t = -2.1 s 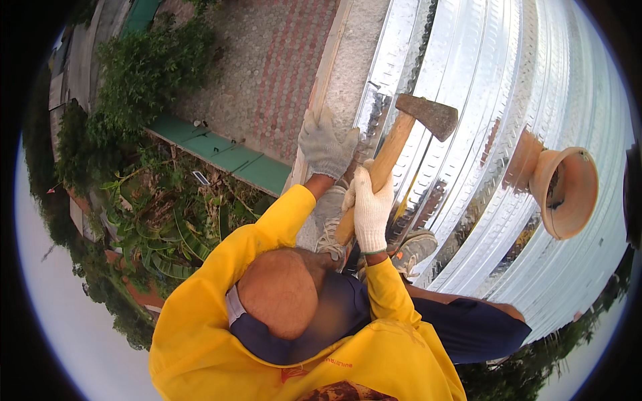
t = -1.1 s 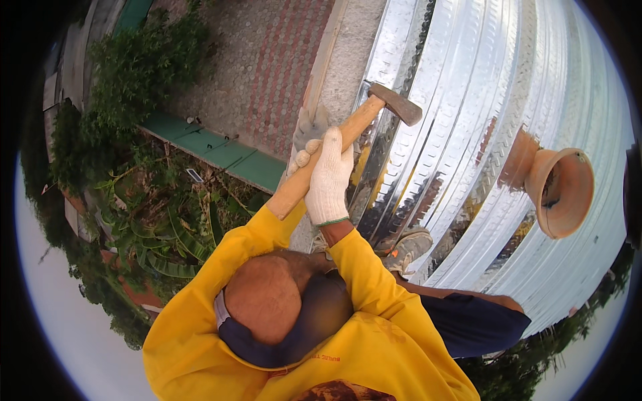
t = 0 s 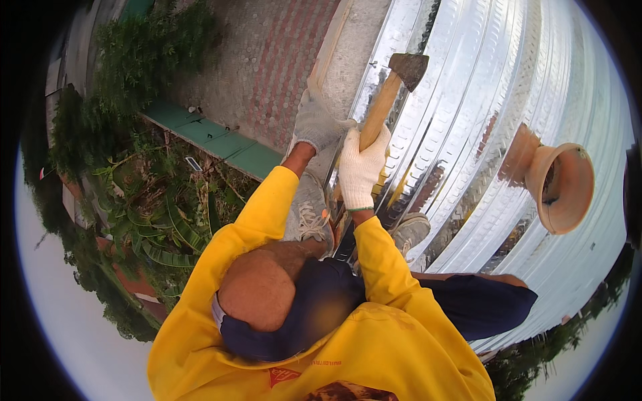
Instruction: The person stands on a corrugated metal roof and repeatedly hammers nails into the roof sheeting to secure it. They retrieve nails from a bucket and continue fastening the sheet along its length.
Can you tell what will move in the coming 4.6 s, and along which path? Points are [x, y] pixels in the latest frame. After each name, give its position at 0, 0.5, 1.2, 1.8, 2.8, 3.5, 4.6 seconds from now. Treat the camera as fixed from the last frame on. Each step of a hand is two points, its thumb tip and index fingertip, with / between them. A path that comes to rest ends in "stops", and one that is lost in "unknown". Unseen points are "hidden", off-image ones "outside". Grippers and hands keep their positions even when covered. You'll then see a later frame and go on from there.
wooden-handled hatchet: [381, 108] [429, 98] [381, 105] [431, 109] [404, 120] [464, 117] [366, 109]
right hand: [354, 130]/[373, 123] [372, 124]/[386, 122] [360, 124]/[367, 123] [377, 136]/[382, 132] [363, 130]/[367, 129] [391, 130]/[395, 126] [355, 126]/[359, 124]

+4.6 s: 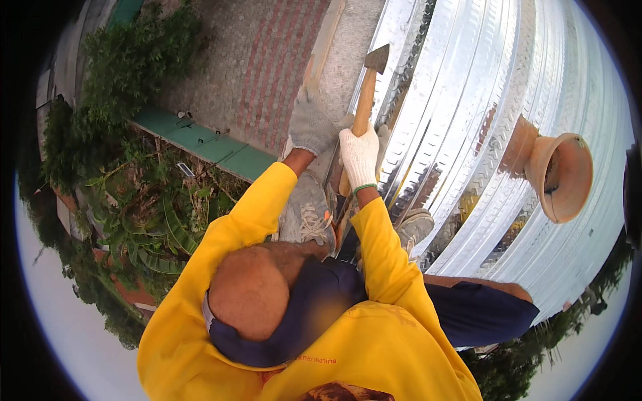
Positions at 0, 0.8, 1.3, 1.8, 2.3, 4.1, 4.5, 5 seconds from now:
wooden-handled hatchet: [365, 104] [427, 124] [371, 103] [372, 99] [376, 102] [483, 197] [543, 277] [466, 199]
left hand: [351, 119]/[308, 82] [351, 119]/[308, 82] [349, 119]/[306, 85] [349, 118]/[309, 81] [351, 119]/[307, 83] [345, 122]/[300, 83] [351, 102]/[298, 67] [347, 65]/[304, 51]
right hand: [355, 123]/[359, 120] [370, 126]/[373, 124] [357, 123]/[360, 120] [353, 122]/[357, 121] [353, 124]/[355, 126] [428, 243]/[434, 215] [521, 285]/[522, 250] [452, 244]/[450, 231]

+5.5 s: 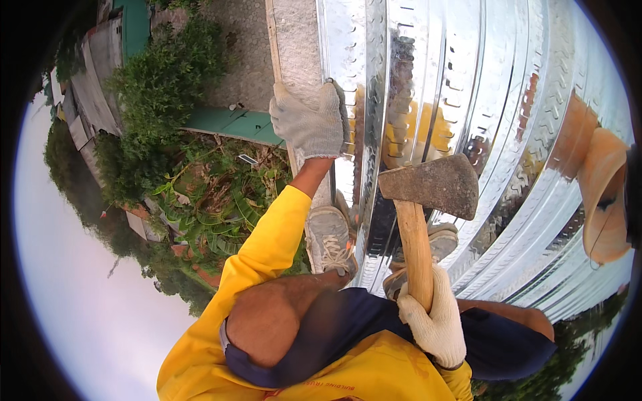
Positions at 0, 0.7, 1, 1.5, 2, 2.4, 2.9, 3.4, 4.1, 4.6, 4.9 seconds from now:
wooden-handled hatchet: [414, 236] [357, 129] [357, 131] [329, 131] [361, 132] [350, 135] [355, 134] hidden [561, 379] [542, 392] [541, 388]
orange plastic bucket of nails: [607, 193] [607, 193] [607, 193] [607, 193] [607, 193] [607, 193] [607, 193] [607, 193] [607, 193] [607, 193] [615, 183]
left hand: [331, 85]/[271, 82] [350, 160]/[292, 141] [350, 158]/[297, 140] [351, 153]/[299, 136] [351, 157]/[300, 137] [352, 158]/[299, 138] [349, 157]/[298, 137] [305, 170]/[287, 153] [403, 311]/[408, 298] [536, 227]/[545, 198] [565, 200]/[575, 177]
right hand: [403, 298]/[413, 267] [350, 172]/[370, 130] [354, 165]/[366, 123] [339, 170]/[348, 128] [354, 163]/[366, 121] [347, 165]/[364, 120] [349, 169]/[369, 117] outside/[560, 366] [531, 393]/[564, 355] [546, 384]/[555, 383] [545, 380]/[555, 384]

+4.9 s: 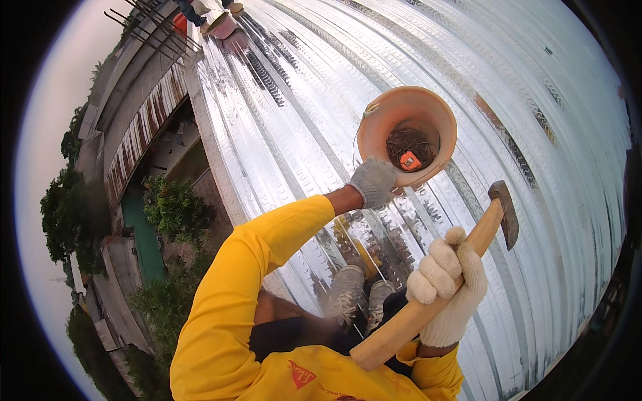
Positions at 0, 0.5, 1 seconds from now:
wooden-handled hatchet: [469, 251] [465, 272] [509, 240]
orange plastic bucket of nails: [407, 137] [420, 152] [404, 107]
left hand: [396, 194]/[389, 179] [396, 197]/[395, 193] [388, 181]/[388, 174]
right hand: [468, 245]/[460, 226] [468, 247]/[462, 237] [520, 215]/[509, 221]

